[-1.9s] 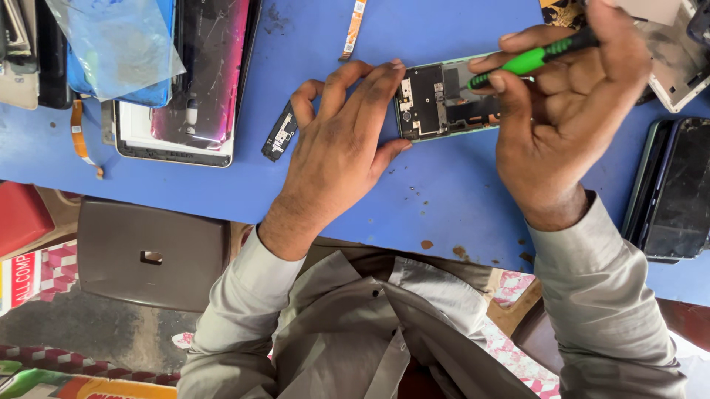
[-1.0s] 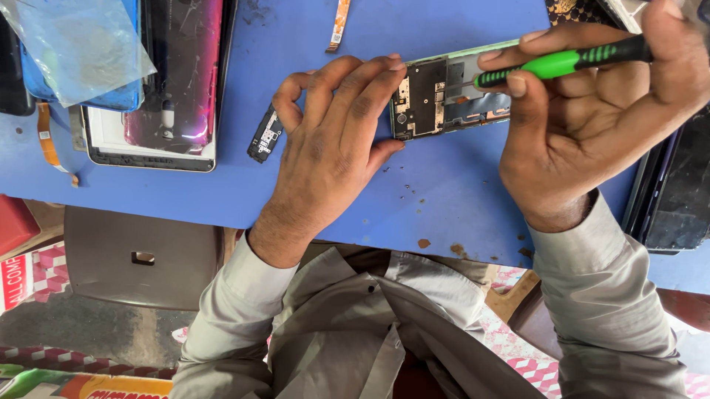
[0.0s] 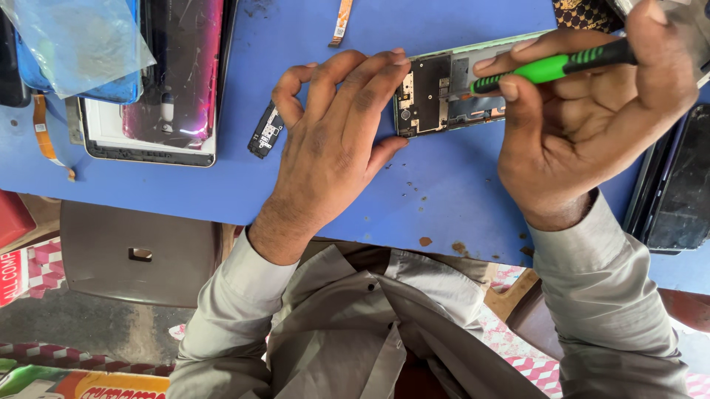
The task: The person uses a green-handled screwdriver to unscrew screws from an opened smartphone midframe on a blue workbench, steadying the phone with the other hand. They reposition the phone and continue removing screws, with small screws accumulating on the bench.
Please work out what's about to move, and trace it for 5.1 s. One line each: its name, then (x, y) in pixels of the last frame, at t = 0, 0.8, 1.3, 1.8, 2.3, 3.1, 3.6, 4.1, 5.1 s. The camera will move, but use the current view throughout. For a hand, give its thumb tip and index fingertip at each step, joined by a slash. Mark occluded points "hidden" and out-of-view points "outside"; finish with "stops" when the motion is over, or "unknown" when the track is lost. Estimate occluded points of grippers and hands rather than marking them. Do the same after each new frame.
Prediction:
green-handled screwdriver: (541, 70) (526, 83) (512, 90) (469, 90) (433, 33) (450, 38) (446, 39) (445, 38) (444, 49)
opened smartphone midframe: (475, 86) (472, 90) (472, 92) (462, 95) (460, 95) (455, 95) (459, 96) stops
left hand: (403, 149)/(396, 72) (401, 150)/(397, 71) (406, 149)/(400, 71) (403, 150)/(396, 80) (411, 150)/(386, 59) (408, 155)/(385, 56) (409, 156)/(376, 40) (412, 155)/(365, 31) (410, 160)/(372, 32)
right hand: (517, 74)/(645, 31) (501, 76)/(621, 68) (487, 80)/(603, 76) (454, 81)/(511, 57) (426, 43)/(447, 20) (445, 50)/(492, 2) (422, 56)/(461, 5) (418, 59)/(466, 3) (426, 55)/(467, 4)

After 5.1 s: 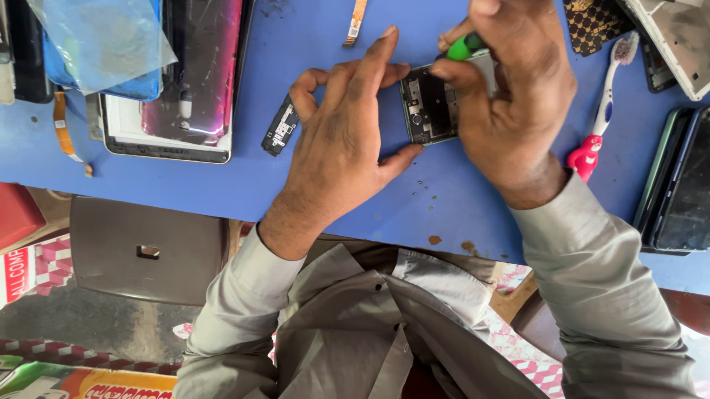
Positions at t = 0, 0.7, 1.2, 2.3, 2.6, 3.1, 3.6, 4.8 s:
green-handled screwdriver: (459, 49) (459, 47) (477, 39) (475, 38) (493, 32) (477, 39) (455, 55) (479, 26)
left hand: (420, 159)/(388, 32) (417, 152)/(396, 67) (415, 153)/(396, 75) (418, 154)/(402, 78) (414, 123)/(397, 75) (395, 111)/(386, 95) (395, 109)/(385, 96) (412, 76)/(408, 75)
right hand: (440, 55)/(485, 4) (432, 61)/outside (472, 43)/outside (452, 45)/outside (467, 38)/outside (454, 44)/outside (439, 66)/(475, 16) (465, 31)/outside

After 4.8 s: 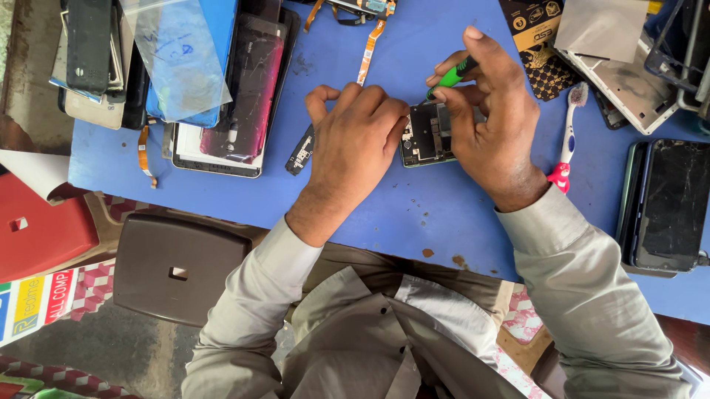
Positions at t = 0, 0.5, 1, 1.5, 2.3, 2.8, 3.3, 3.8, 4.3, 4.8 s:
green-handled screwdriver: (449, 78) (444, 83) (437, 85) (456, 79) (447, 83) (446, 83) (445, 84) (437, 87) (457, 80) (479, 64)
right hand: (442, 82)/(473, 39) (441, 90)/(460, 48) (433, 89)/(449, 48) (451, 88)/(484, 40) (444, 91)/(473, 40) (444, 92)/(473, 38) (440, 92)/(470, 39) (436, 95)/(451, 54) (445, 87)/(491, 34) (461, 73)/(514, 23)

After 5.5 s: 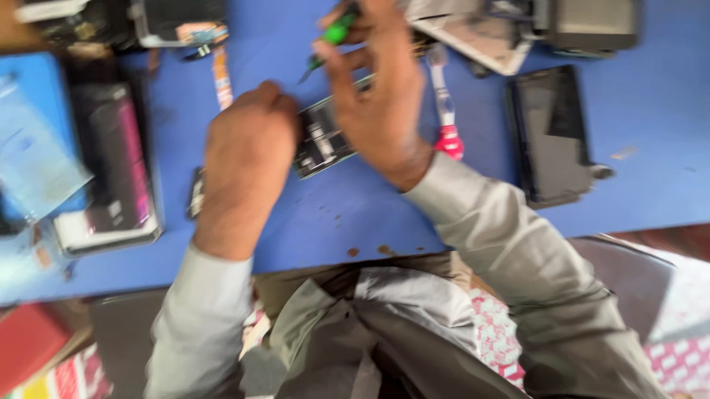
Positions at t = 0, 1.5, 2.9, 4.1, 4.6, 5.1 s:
green-handled screwdriver: (335, 34) (340, 32) (289, 98) (291, 100) (287, 106) (291, 95)
left hand: (286, 119)/(286, 123) (300, 125)/(289, 114) (285, 154)/(273, 151) (279, 145)/(268, 145) (279, 144)/(268, 138) (299, 151)/(287, 140)
right hand: (319, 42)/outside (323, 38)/(356, 3) (290, 104)/(272, 66) (290, 104)/(276, 64) (297, 112)/(274, 74) (306, 97)/(283, 54)

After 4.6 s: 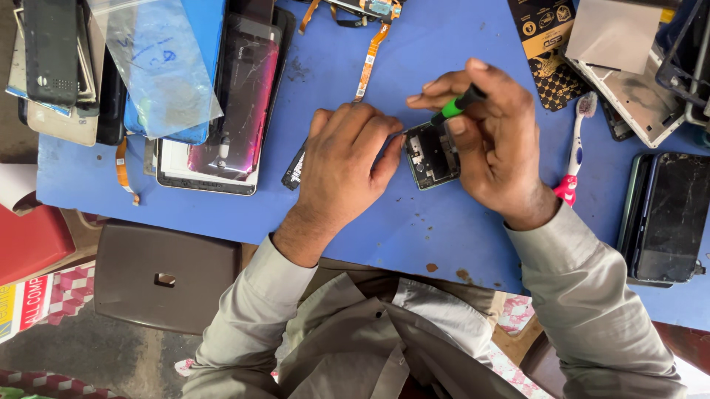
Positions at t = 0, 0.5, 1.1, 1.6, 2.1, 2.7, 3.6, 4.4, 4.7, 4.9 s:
green-handled screwdriver: (453, 109) (472, 101) (455, 106) (448, 110) (464, 110) (507, 79) (511, 68) (509, 67) (481, 88) (479, 88)
left hand: (401, 138)/(396, 130) (411, 151)/(406, 137) (410, 150)/(406, 132) (410, 151)/(404, 134) (411, 148)/(406, 134) (399, 129)/(399, 127) (411, 121)/(406, 113) (388, 144)/(383, 135) (391, 204)/(385, 197) (387, 200)/(379, 196)
right hand: (448, 117)/(471, 76) (469, 106)/(512, 63) (448, 106)/(480, 60) (448, 111)/(465, 69) (455, 112)/(503, 71) (486, 79)/(563, 36) (492, 66)/(551, 38) (492, 67)/(534, 56) (492, 74)/(523, 71) (490, 73)/(519, 71)

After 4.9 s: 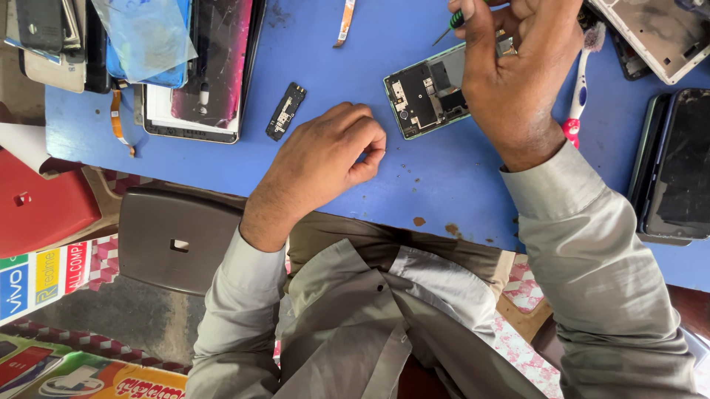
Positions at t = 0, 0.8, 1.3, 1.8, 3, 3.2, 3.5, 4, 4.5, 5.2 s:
green-handled screwdriver: (460, 16) (462, 18) (443, 40) (460, 42) (433, 46) (424, 50) (411, 59) (412, 60) (413, 56) (418, 52)
opened smartphone midframe: (446, 88) (446, 88) (461, 87) (463, 85) (457, 76) (459, 74) (461, 74) (461, 73) (458, 70) (454, 68)
left hand: (375, 153)/(364, 147) (382, 85)/(374, 74) (407, 145)/(391, 77) (410, 149)/(406, 56) (409, 136)/(401, 43) (410, 137)/(400, 36) (411, 137)/(399, 29) (408, 137)/(397, 34) (408, 137)/(387, 21) (358, 74)/(350, 31)
right hand: outside (449, 34)/outside (432, 48)/outside (453, 46)/outside (417, 62)/outside (404, 77)/(435, 3) (406, 64)/(407, 28) (409, 67)/(408, 28) (402, 75)/(410, 17) (416, 66)/(410, 7)

